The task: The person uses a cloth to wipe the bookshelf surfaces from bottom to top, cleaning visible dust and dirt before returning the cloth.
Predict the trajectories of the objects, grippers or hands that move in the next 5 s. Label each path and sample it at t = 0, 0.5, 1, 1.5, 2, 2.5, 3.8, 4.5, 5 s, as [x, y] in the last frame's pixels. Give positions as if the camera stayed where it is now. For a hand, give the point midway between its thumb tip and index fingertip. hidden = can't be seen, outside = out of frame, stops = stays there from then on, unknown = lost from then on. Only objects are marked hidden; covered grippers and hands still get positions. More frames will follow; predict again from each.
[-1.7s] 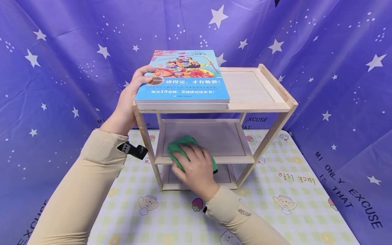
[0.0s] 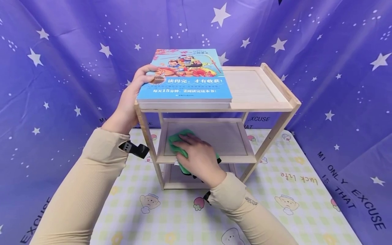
green cloth with black trim: [184, 150] [186, 149] [189, 148] [193, 149] [199, 149] [208, 148] [230, 146] [230, 150] [233, 155]
right hand: [180, 148] [183, 148] [187, 148] [191, 148] [197, 148] [206, 147] [230, 145] [231, 150] [236, 153]

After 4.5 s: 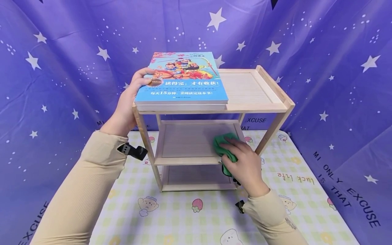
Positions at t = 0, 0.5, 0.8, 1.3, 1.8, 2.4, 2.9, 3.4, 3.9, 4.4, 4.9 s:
green cloth with black trim: [227, 150] [230, 156] [237, 161] [247, 168] [263, 173] [285, 166] [290, 153] [290, 135] [289, 124] [282, 122] [279, 124]
right hand: [228, 150] [234, 154] [244, 156] [253, 161] [270, 165] [301, 164] [306, 147] [305, 126] [306, 110] [291, 107] [287, 107]

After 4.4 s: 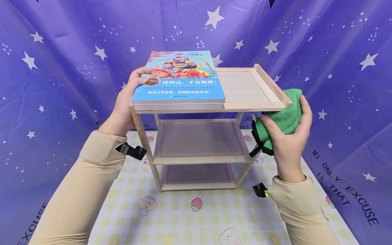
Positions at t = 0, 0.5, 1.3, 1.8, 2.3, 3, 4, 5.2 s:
green cloth with black trim: [281, 121] [277, 123] [267, 133] [261, 140] [258, 145] [255, 151] [257, 150] [264, 139]
right hand: [289, 105] [285, 105] [275, 123] [270, 131] [267, 137] [264, 142] [265, 141] [272, 129]

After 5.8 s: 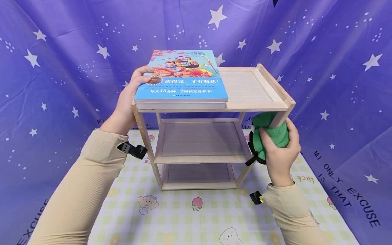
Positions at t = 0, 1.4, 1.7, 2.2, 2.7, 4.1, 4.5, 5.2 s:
green cloth with black trim: [270, 135] [275, 130] [275, 130] [273, 131] [274, 137] [242, 170] [220, 162] [193, 153]
right hand: [278, 123] [284, 110] [281, 112] [280, 114] [284, 125] [251, 164] [226, 154] [195, 144]

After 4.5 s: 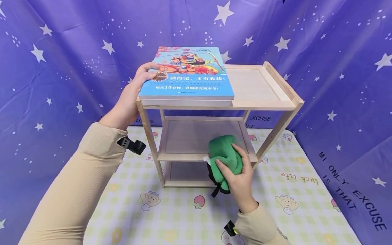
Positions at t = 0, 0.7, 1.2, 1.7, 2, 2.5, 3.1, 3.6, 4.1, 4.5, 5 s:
green cloth with black trim: [224, 161] [197, 151] [176, 144] [162, 140] [158, 142] [156, 145] [156, 147] stops
right hand: [230, 153] [199, 142] [176, 137] [161, 133] [157, 131] [154, 135] [152, 140] stops

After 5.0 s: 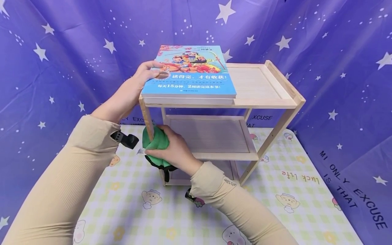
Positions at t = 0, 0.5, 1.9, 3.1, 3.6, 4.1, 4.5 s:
green cloth with black trim: [157, 147] [157, 146] [159, 141] [159, 142] [157, 136] [156, 127] [156, 124]
right hand: [154, 139] [155, 138] [153, 133] [155, 135] [154, 127] [153, 112] [154, 106]

